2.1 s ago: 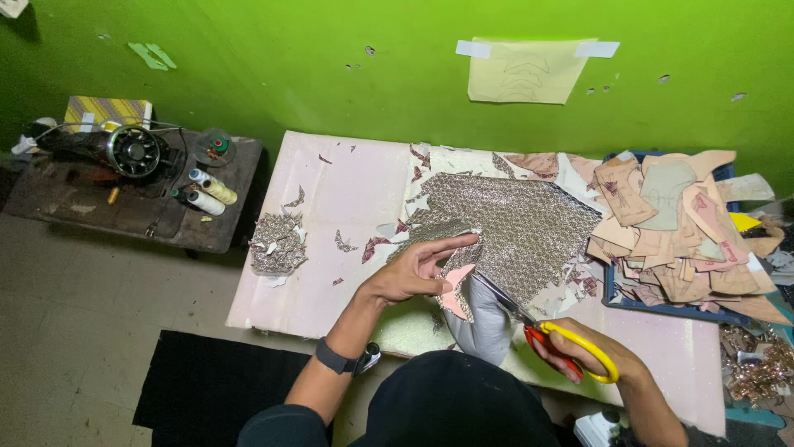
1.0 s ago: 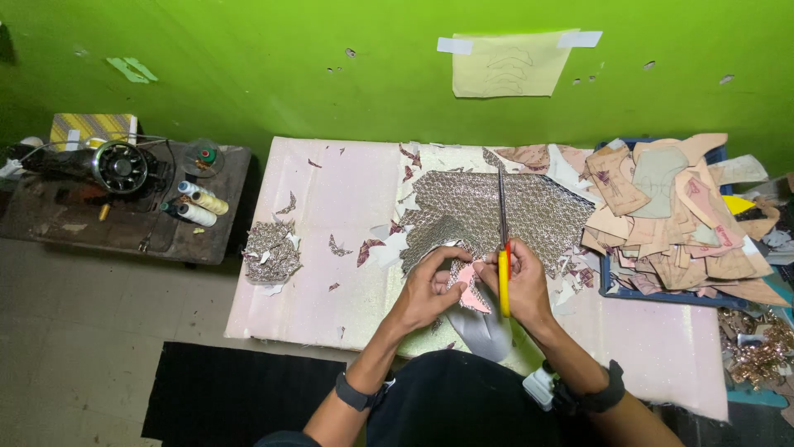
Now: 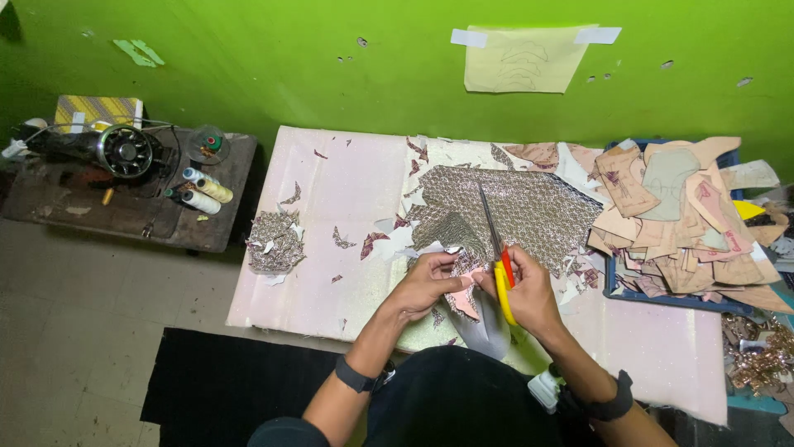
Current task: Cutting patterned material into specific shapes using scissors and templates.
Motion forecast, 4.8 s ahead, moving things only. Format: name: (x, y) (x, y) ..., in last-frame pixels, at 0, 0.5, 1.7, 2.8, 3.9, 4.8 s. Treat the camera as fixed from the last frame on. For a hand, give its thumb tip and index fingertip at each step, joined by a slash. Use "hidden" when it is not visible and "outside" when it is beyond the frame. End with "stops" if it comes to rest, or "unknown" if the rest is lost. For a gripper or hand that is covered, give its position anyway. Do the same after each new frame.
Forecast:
scissors with yellow and red handles: (499, 256) (538, 311) (512, 306) (523, 315) (542, 281) outside
pink template with patterned cutout: (464, 291) (456, 285) (453, 294) (447, 311) (447, 277) (722, 254)
large patterned sheet with white backing: (500, 226) (501, 225) (501, 228) (502, 231) (509, 235) (517, 231)
left hand: (466, 281)/(471, 265) (458, 279)/(468, 250) (460, 293)/(469, 245) (462, 310)/(496, 266) (450, 266)/(447, 240) (698, 246)/(682, 224)
right hand: (476, 278)/(493, 272) (531, 329)/(540, 323) (527, 316)/(520, 332) (534, 345)/(538, 328) (522, 304)/(539, 304) (749, 275)/(788, 278)

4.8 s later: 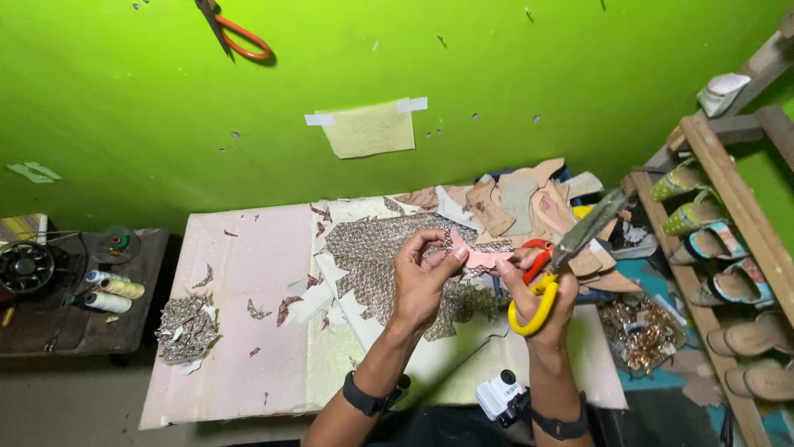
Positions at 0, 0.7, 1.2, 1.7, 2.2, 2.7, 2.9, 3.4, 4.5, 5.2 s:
scissors with yellow and red handles: (555, 261) (664, 229) (657, 216) (647, 203) (644, 200) (647, 201) (638, 205) (618, 204) (614, 207) (609, 206)
pink template with patterned cutout: (479, 256) (555, 232) (561, 231) (558, 217) (556, 207) (550, 208) (545, 211) (535, 208) (530, 207) (526, 205)
left hand: (461, 253)/(451, 239) (540, 231)/(531, 222) (544, 230)/(536, 224) (535, 211)/(531, 207) (536, 199)/(529, 202) (540, 218)/(523, 208) (535, 213)/(522, 202) (534, 206)/(523, 193) (519, 204)/(513, 208) (527, 208)/(511, 199)
right hand: (501, 268)/(522, 265) (581, 233)/(605, 234) (576, 230)/(602, 221) (572, 218)/(596, 208) (569, 210)/(593, 202) (570, 210)/(598, 201) (562, 217)/(587, 207) (556, 221)/(572, 214) (552, 224)/(578, 213) (548, 222)/(576, 214)

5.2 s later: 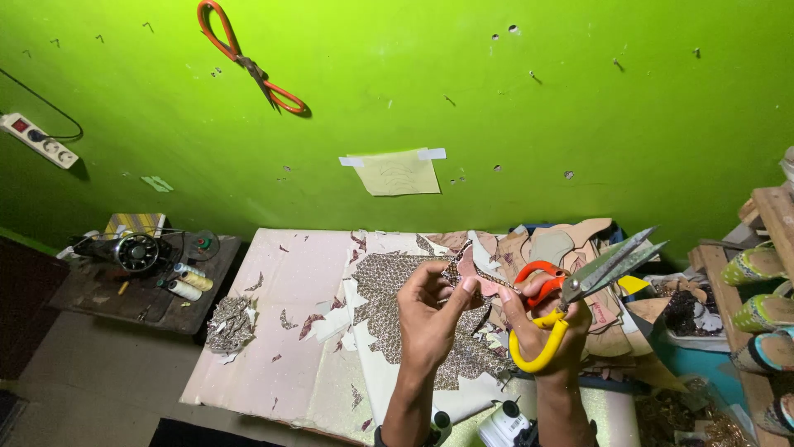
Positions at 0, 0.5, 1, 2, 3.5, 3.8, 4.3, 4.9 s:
scissors with yellow and red handles: (569, 289) (565, 290) (544, 307) (509, 343) (511, 343) stops
pink template with patterned cutout: (476, 277) (471, 278) (443, 255) (462, 263) (460, 267) (469, 273) (477, 279) (481, 286)
left hand: (471, 282)/(460, 270) (472, 284)/(460, 269) (447, 263)/(435, 248) (462, 273)/(453, 256) (461, 278)/(451, 258) (467, 286)/(457, 262) (475, 290)/(462, 271) (480, 297)/(466, 278)
right hand: (504, 297)/(531, 293) (501, 295)/(526, 290) (516, 327)/(526, 318) (517, 368)/(501, 359) (502, 369)/(513, 361) (505, 372)/(515, 355) stops

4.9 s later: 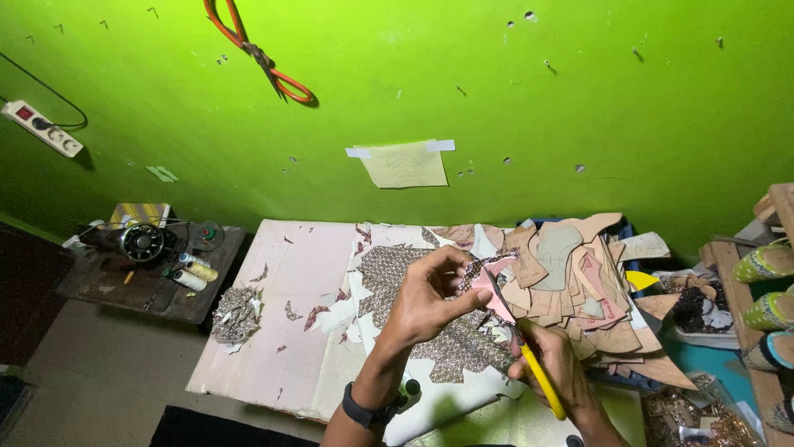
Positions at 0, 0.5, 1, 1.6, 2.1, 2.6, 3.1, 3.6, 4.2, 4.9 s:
scissors with yellow and red handles: (519, 337) (519, 336) (518, 337) (517, 332) (517, 331) (521, 330) (514, 334) (516, 336) (517, 339) (564, 304)
pink template with patterned cutout: (488, 283) (493, 291) (498, 298) (503, 299) (506, 300) (507, 301) (502, 300) (507, 304) (505, 311) (482, 306)
left hand: (486, 294)/(472, 275) (491, 299)/(479, 279) (495, 305)/(485, 278) (501, 303)/(492, 284) (505, 309)/(498, 287) (503, 311)/(496, 293) (500, 311)/(494, 294) (506, 314)/(505, 301) (499, 319)/(493, 307) (482, 312)/(474, 301)
right hand: (507, 372)/(522, 352) (513, 368)/(515, 344) (513, 369)/(515, 347) (510, 361)/(513, 351) (507, 357)/(516, 354) (513, 355)/(515, 354) (506, 361)/(508, 350) (498, 353)/(506, 355) (499, 348)/(501, 354) (504, 320)/(517, 308)

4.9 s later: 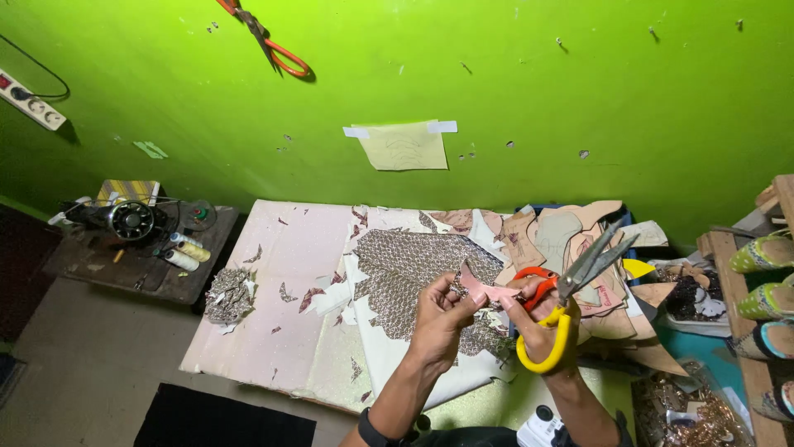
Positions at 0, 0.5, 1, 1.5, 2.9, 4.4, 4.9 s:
scissors with yellow and red handles: (564, 288) (537, 288) (531, 289) (526, 292) (512, 304) (529, 304) (528, 314)
pink template with patterned cutout: (481, 289) (483, 305) (476, 294) (481, 307) (460, 288) (475, 291) (472, 299)
left hand: (481, 295)/(473, 285) (472, 312)/(471, 289) (471, 307)/(473, 294) (471, 301)/(470, 292) (457, 287)/(457, 282) (451, 291)/(455, 290) (452, 304)/(448, 298)
right hand: (503, 303)/(517, 292) (498, 300)/(516, 288) (490, 305)/(510, 290) (492, 305)/(507, 296) (482, 311)/(496, 305) (497, 303)/(512, 306) (495, 311)/(508, 313)

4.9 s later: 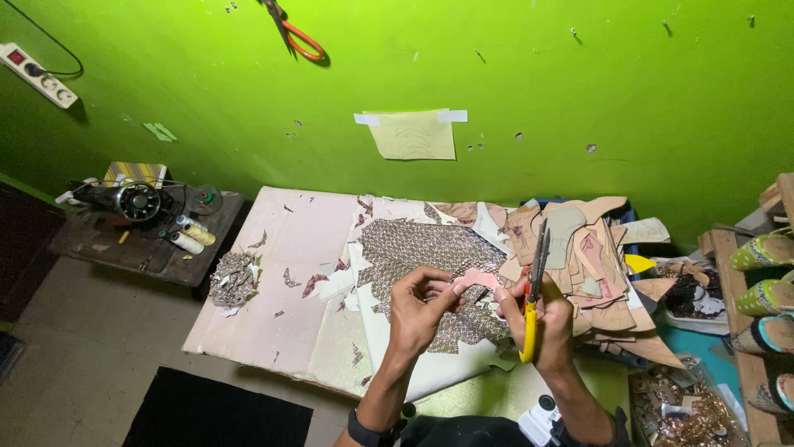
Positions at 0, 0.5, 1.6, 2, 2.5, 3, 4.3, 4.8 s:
scissors with yellow and red handles: (532, 296) (534, 304) (483, 299) (425, 287) (382, 282) (401, 268) (374, 298) (366, 297)
pink template with patterned cutout: (478, 281) (473, 303) (416, 298) (369, 288) (337, 279) (347, 262) (326, 234) (319, 233)
left hand: (459, 284)/(454, 280) (454, 308)/(449, 301) (415, 305)/(417, 297) (348, 283)/(363, 281) (323, 274)/(332, 263) (317, 254)/(337, 261) (329, 240)/(324, 231) (320, 236)/(317, 229)
right hand: (500, 293)/(513, 294) (491, 317)/(509, 312) (441, 311)/(459, 305) (387, 301)/(402, 295) (353, 293)/(366, 286) (365, 277)/(380, 274) (352, 307)/(377, 309) (343, 307)/(370, 308)

